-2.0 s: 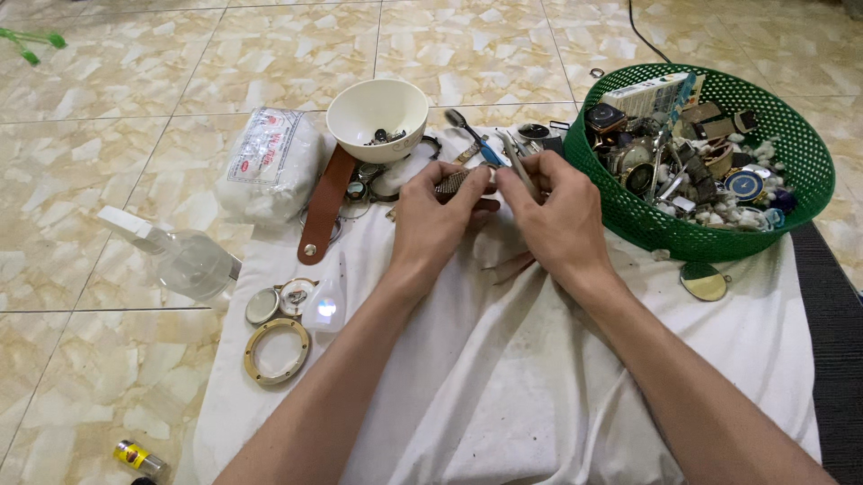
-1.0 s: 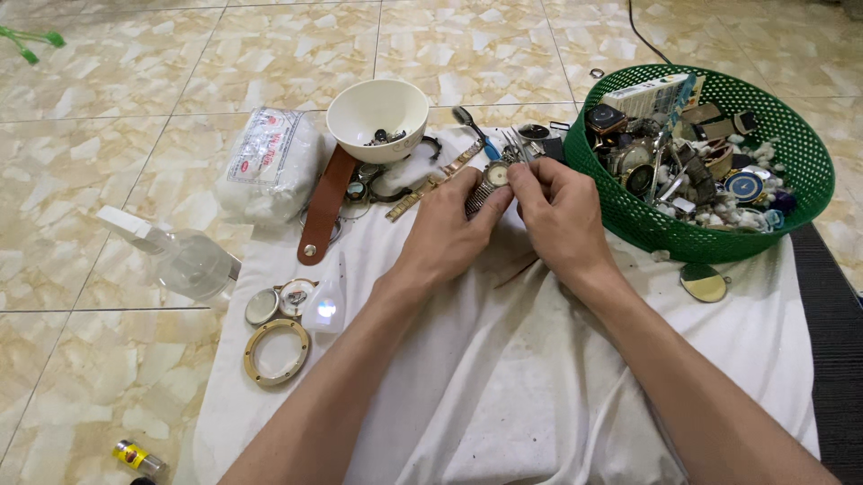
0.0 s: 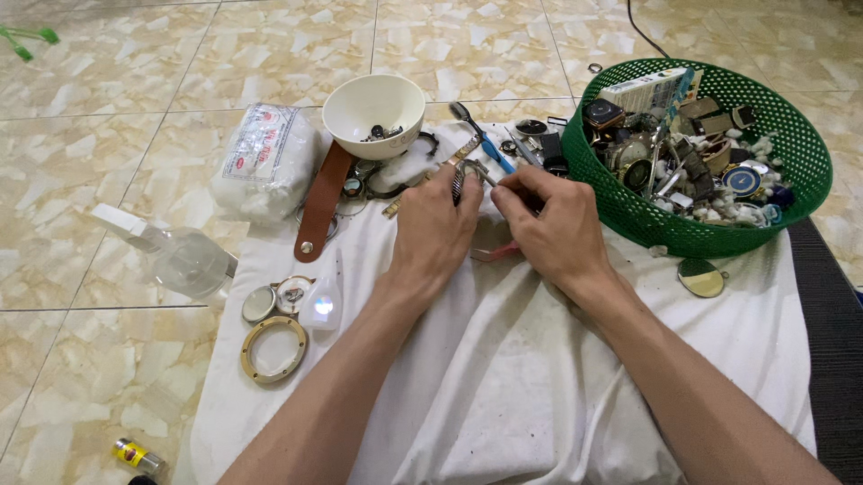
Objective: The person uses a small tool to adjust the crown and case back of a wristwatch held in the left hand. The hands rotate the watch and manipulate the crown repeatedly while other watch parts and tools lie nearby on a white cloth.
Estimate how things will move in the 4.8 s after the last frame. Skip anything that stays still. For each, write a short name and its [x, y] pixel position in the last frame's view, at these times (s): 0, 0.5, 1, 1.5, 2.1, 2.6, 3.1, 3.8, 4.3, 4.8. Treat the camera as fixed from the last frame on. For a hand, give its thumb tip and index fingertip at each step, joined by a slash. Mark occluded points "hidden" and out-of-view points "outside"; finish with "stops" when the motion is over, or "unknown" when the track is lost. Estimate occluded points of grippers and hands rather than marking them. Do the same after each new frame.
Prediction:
left hand: [470, 170]/[462, 195] [477, 186]/[464, 203] [473, 193]/[452, 188] [469, 192]/[454, 187] [472, 190]/[460, 181] stops

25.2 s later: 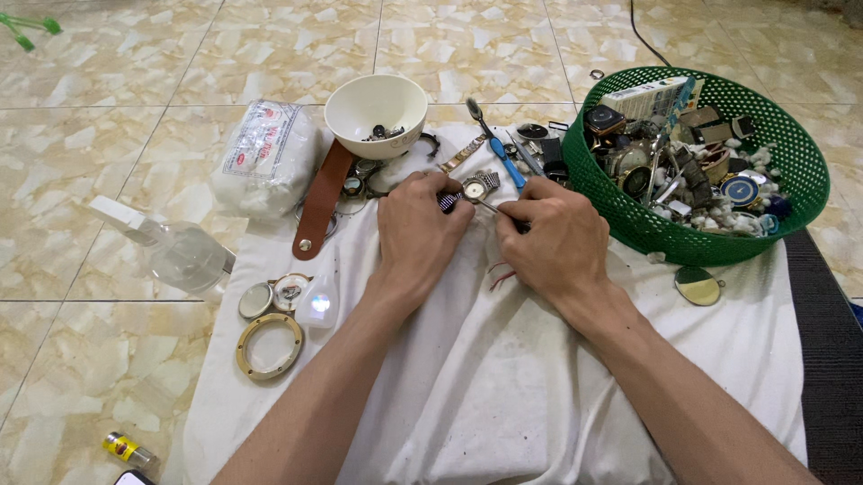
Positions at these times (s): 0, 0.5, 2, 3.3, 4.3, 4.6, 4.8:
small metal hand tool: [500, 212] [499, 212] [517, 187] [508, 198] stops
left hand: [461, 203]/[461, 191] [462, 204]/[461, 192] [461, 209]/[453, 193] [480, 199]/[456, 200] stops
right hand: [498, 212]/[496, 209] [495, 208]/[491, 213] [509, 185]/[511, 179] [506, 196]/[506, 196] [501, 199]/[495, 193] stops

